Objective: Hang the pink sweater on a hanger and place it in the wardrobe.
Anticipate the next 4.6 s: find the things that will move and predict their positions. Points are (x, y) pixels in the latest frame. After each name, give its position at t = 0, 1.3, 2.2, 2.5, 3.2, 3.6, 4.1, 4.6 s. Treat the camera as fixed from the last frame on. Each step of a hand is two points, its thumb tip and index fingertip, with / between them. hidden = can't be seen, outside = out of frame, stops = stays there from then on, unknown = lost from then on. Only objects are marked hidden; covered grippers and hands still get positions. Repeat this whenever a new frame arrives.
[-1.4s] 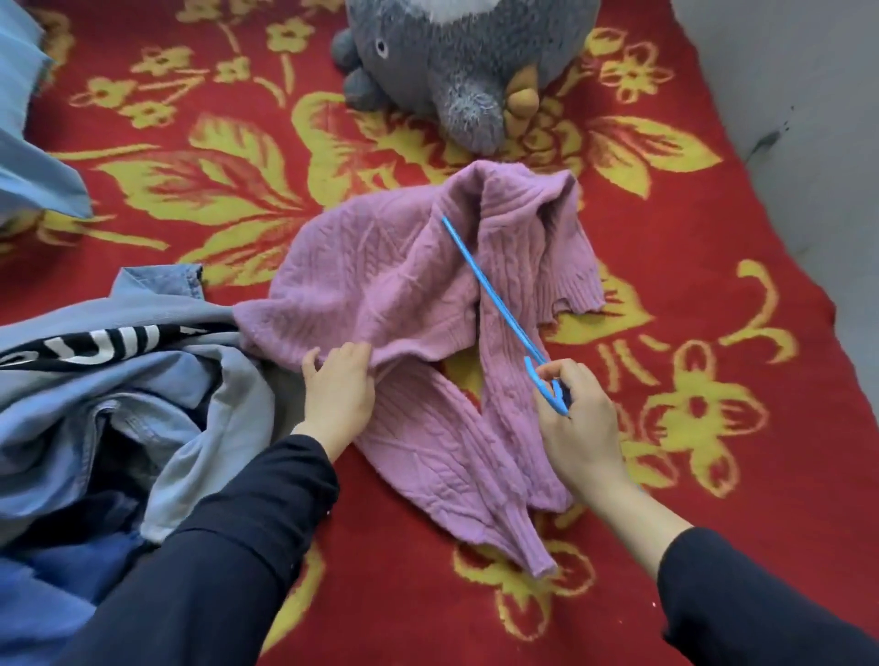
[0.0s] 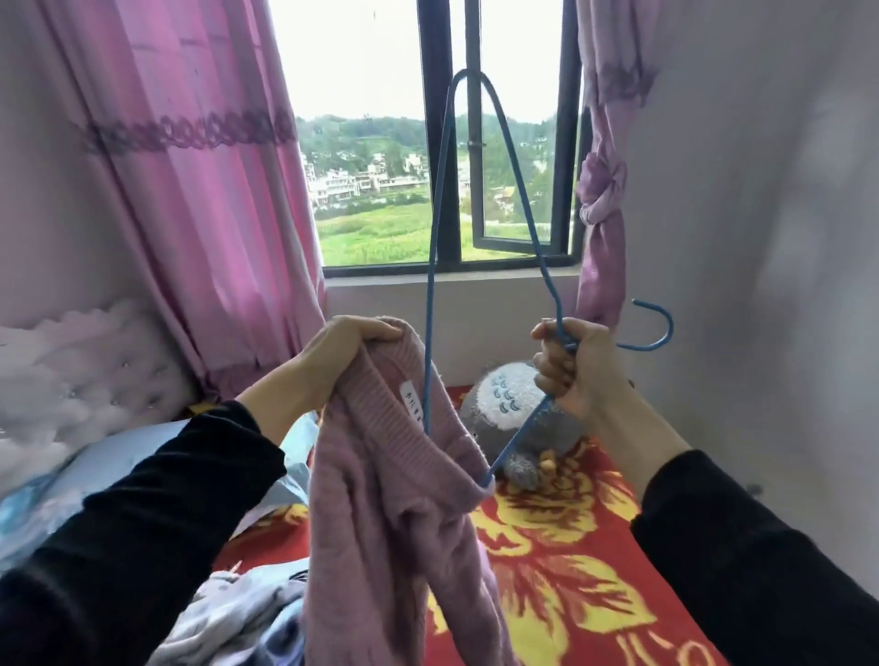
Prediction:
pink cable-knit sweater: (398, 508) (413, 510) (450, 503) (474, 514) (495, 542) (494, 561) outside hidden
blue hanger: (494, 295) (448, 368) (471, 377) (457, 372) (472, 351) (491, 351) (336, 260) hidden
left hand: (403, 335)/(417, 338) (295, 342)/(310, 331) (325, 382)/(340, 370) (377, 357)/(387, 329) (362, 318)/(370, 349) (393, 393)/(352, 405) (138, 382)/(82, 414) unknown
right hand: (548, 331)/(537, 334) (491, 375)/(476, 384) (501, 359)/(487, 375) (461, 350)/(449, 366) (495, 318)/(473, 331) (517, 321)/(497, 337) (423, 311)/(501, 328) unknown

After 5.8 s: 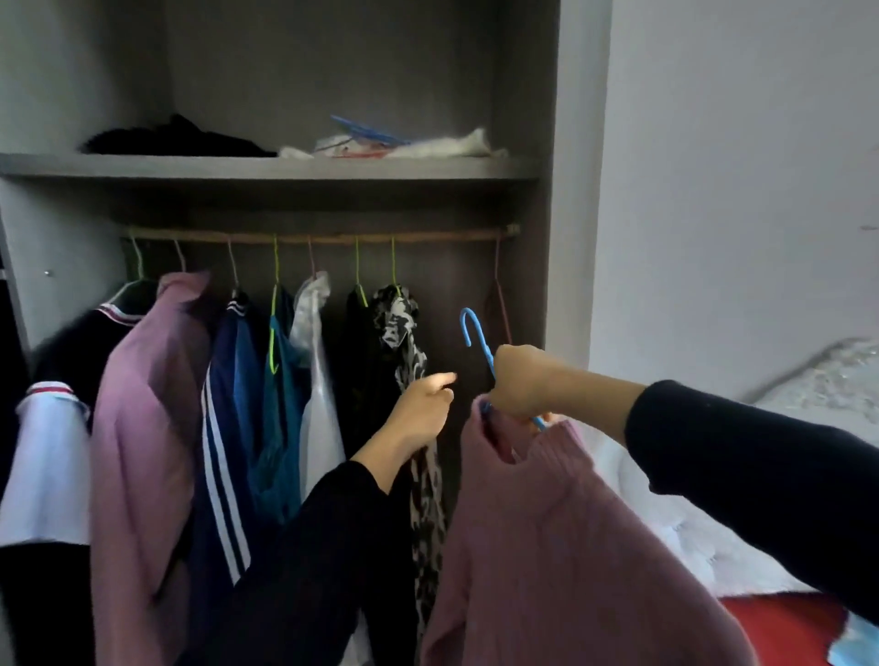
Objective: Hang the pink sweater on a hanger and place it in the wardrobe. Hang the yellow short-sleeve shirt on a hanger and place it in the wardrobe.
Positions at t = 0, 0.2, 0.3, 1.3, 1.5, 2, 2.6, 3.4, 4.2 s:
pink cable-knit sweater: (563, 563) (538, 512) (535, 490) (515, 393) (525, 442) stops
blue hanger: (497, 378) (460, 330) (451, 314) (442, 274) (447, 280) (447, 280) (447, 280) hidden hidden
pink hanger: (501, 309) (501, 309) (501, 309) (501, 309) (501, 309) (492, 266) (504, 321) outside hidden
left hand: (444, 394)/(454, 375) (433, 355)/(446, 343) (435, 343)/(444, 347) (420, 253)/(425, 226) (427, 257)/(430, 228) (432, 264)/(429, 227) (437, 265)/(427, 230) (478, 521)/(520, 492) unknown
right hand: (493, 393)/(504, 389) (457, 342)/(462, 334) (452, 324)/(456, 317) (442, 278)/(454, 275) (442, 260)/(457, 262) (484, 277)/(495, 279) (476, 264)/(473, 269) outside unknown

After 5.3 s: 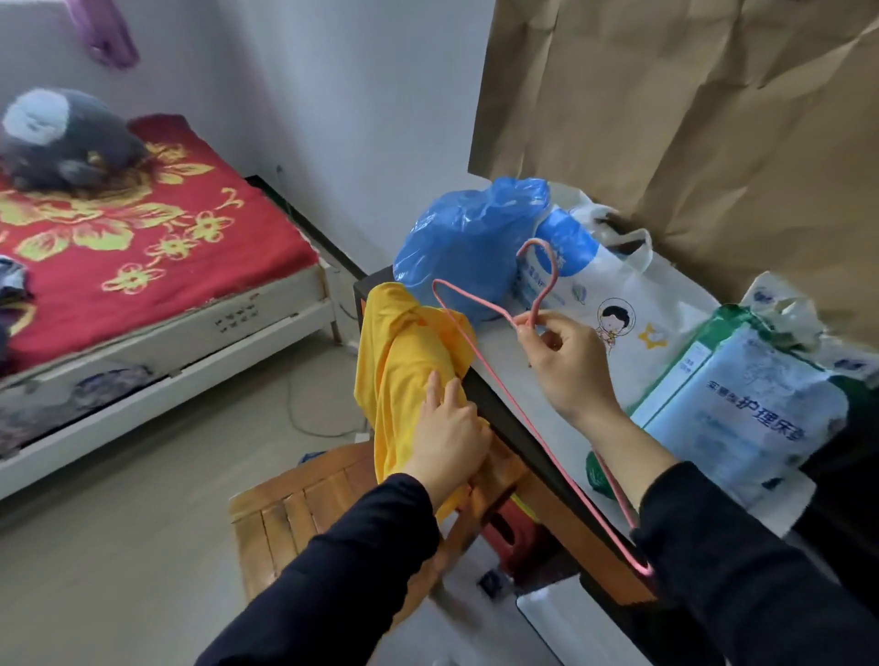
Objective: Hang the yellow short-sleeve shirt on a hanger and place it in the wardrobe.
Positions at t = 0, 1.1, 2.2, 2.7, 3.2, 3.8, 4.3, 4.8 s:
pink hanger: (529, 378) (204, 458) outside hidden hidden hidden outside hidden
yellow short-sleeve shirt: (409, 378) outside hidden hidden hidden hidden hidden hidden
left hand: (480, 426)/(469, 421) outside unknown
right hand: (523, 320)/(512, 327) outside unknown

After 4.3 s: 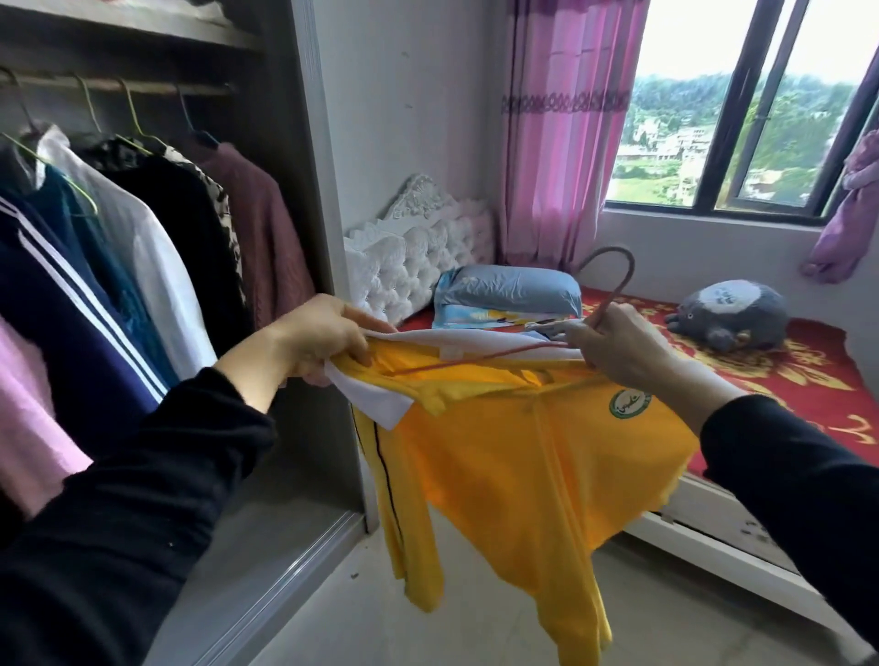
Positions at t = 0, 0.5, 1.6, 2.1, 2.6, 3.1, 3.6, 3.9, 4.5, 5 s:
pink cable-knit sweater: (261, 240) (261, 240) (261, 240) (261, 240) (261, 240) (261, 240) (261, 240) (261, 240) (261, 193) (235, 192)
pink hanger: (529, 349) (525, 346) (550, 314) (579, 306) (588, 301) (488, 286) (357, 249) (325, 246) (316, 208) (271, 189)
yellow short-sleeve shirt: (515, 460) (497, 501) (546, 466) (579, 475) (553, 442) (502, 414) (383, 357) (375, 335) (374, 268) (327, 253)
left hand: (373, 366)/(399, 339) (435, 354)/(446, 319) (530, 451)/(513, 453) (383, 329)/(394, 339) (388, 313)/(402, 327) (419, 293)/(402, 298) (315, 249)/(311, 257) (305, 253)/(308, 259) (278, 199)/(279, 178) (240, 212)/(230, 214)
right hand: (567, 325)/(594, 355) (506, 318)/(510, 348) (547, 263)/(555, 285) (570, 263)/(571, 279) (587, 259)/(590, 272) (486, 252)/(487, 268) (390, 242)/(399, 255) (346, 235)/(357, 249) (328, 205)/(340, 216) (278, 181)/(285, 183)

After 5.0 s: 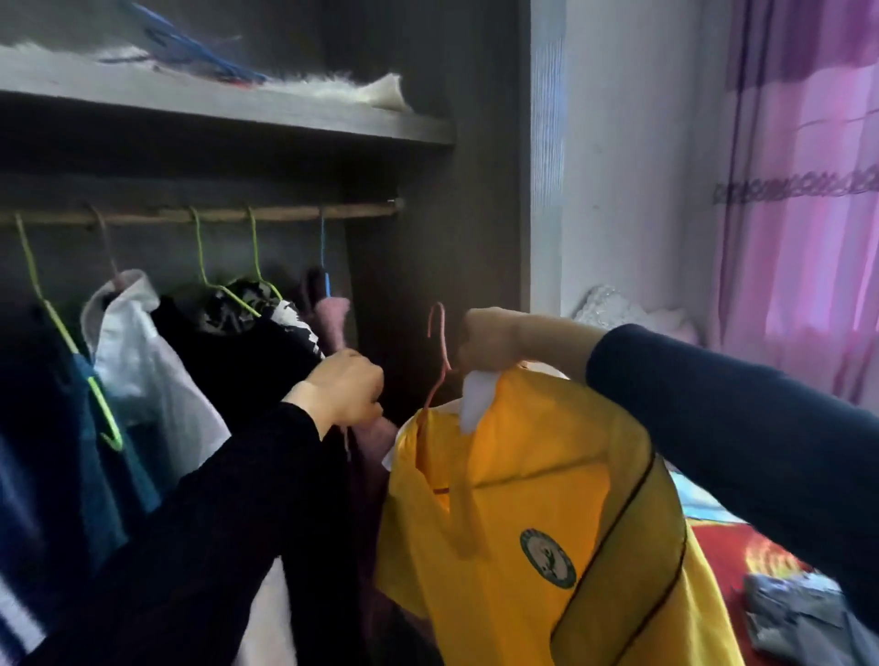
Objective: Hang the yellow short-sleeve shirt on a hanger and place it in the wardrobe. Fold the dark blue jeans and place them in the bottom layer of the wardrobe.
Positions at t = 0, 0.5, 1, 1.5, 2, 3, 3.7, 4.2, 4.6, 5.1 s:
pink cable-knit sweater: (364, 453) (315, 434) (308, 434) (347, 397) (361, 427) hidden hidden hidden hidden hidden
pink hanger: (442, 384) (385, 307) (362, 247) (368, 262) (373, 264) hidden hidden hidden hidden hidden
yellow short-sleeve shirt: (549, 536) (451, 451) (417, 405) (415, 382) (431, 402) hidden hidden hidden hidden hidden
left hand: (380, 402)/(364, 402) (303, 427)/(302, 407) (332, 334)/(341, 301) (365, 331)/(355, 282) (362, 320)/(349, 285) outside outside outside outside outside
right hand: (455, 359)/(469, 365) (397, 283)/(404, 285) (385, 249)/(386, 256) (378, 270)/(383, 277) (391, 291)/(395, 271) outside outside outside outside outside

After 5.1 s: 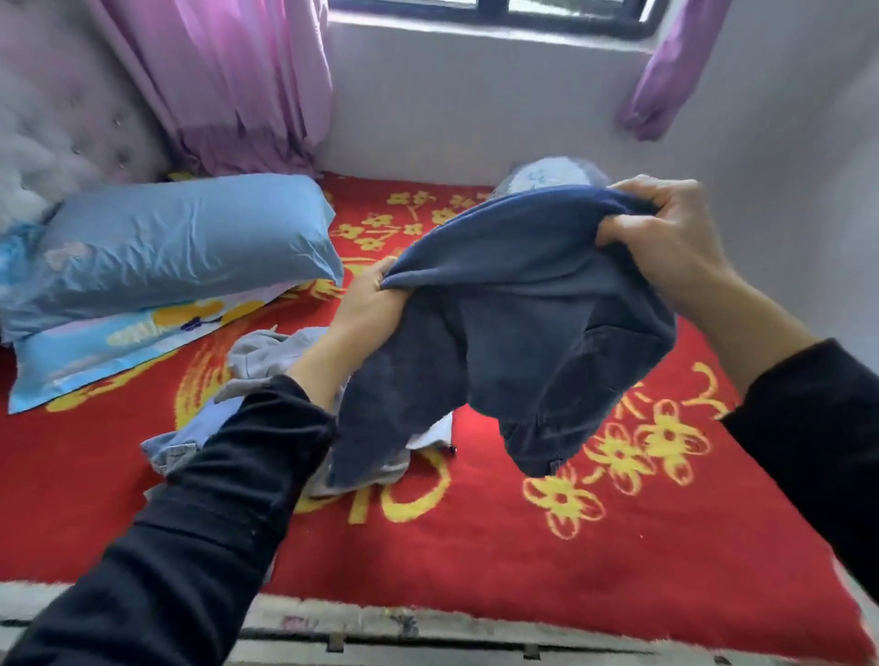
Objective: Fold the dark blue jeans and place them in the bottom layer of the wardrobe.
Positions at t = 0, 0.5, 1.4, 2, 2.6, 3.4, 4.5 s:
dark blue jeans: (515, 330) (737, 361) (732, 356) (760, 302) (708, 304) outside outside
left hand: (417, 277)/(433, 272) (600, 288)/(580, 313) (792, 196)/(786, 210) (681, 282)/(676, 283) (594, 145)/(578, 135) outside outside
right hand: (595, 237)/(592, 228) (787, 175)/(778, 176) (740, 298)/(739, 264) (866, 135)/outside outside outside outside

